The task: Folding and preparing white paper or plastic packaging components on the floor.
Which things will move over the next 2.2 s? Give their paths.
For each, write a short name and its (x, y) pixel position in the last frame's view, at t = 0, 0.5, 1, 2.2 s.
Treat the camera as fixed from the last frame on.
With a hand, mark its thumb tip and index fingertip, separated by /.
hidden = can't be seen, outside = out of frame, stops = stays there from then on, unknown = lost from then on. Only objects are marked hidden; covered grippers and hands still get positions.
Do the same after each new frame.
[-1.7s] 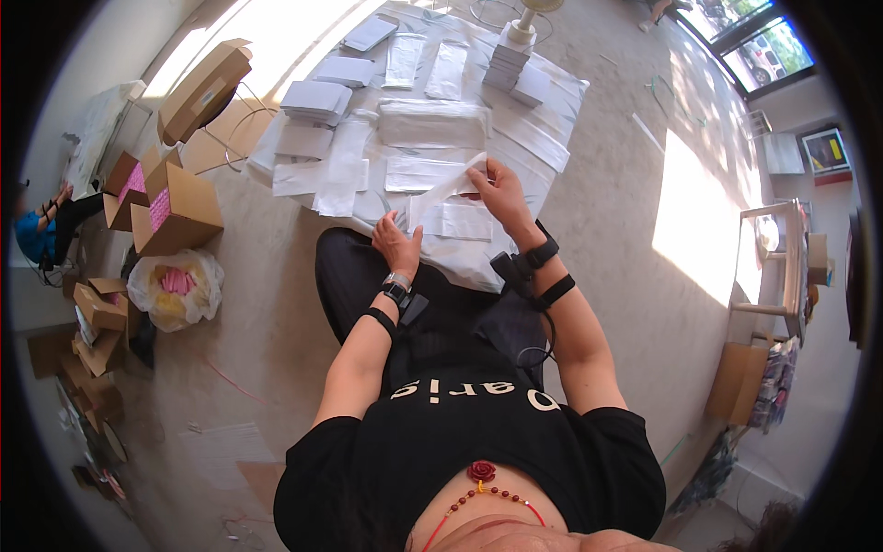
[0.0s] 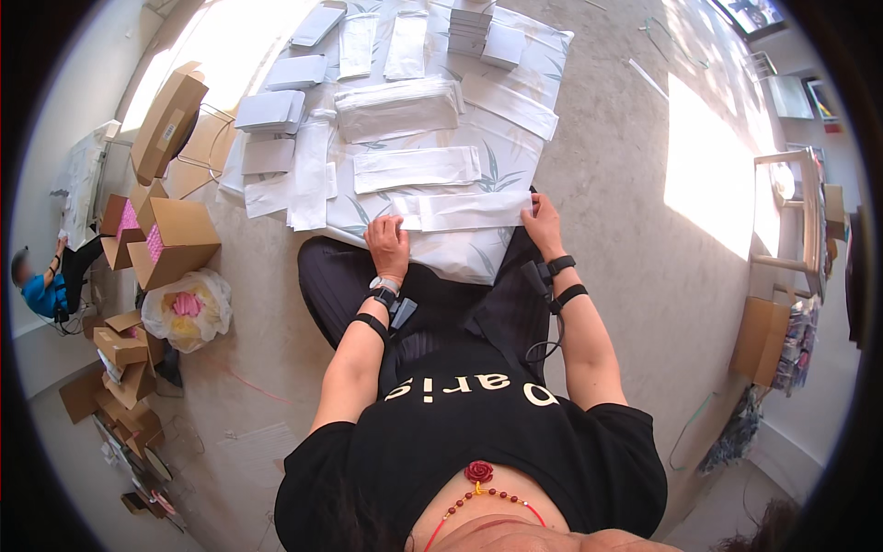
right hand: (522, 209)/(530, 198) (463, 207)/(459, 201) (436, 215)/(431, 206) (421, 230)/(417, 201)

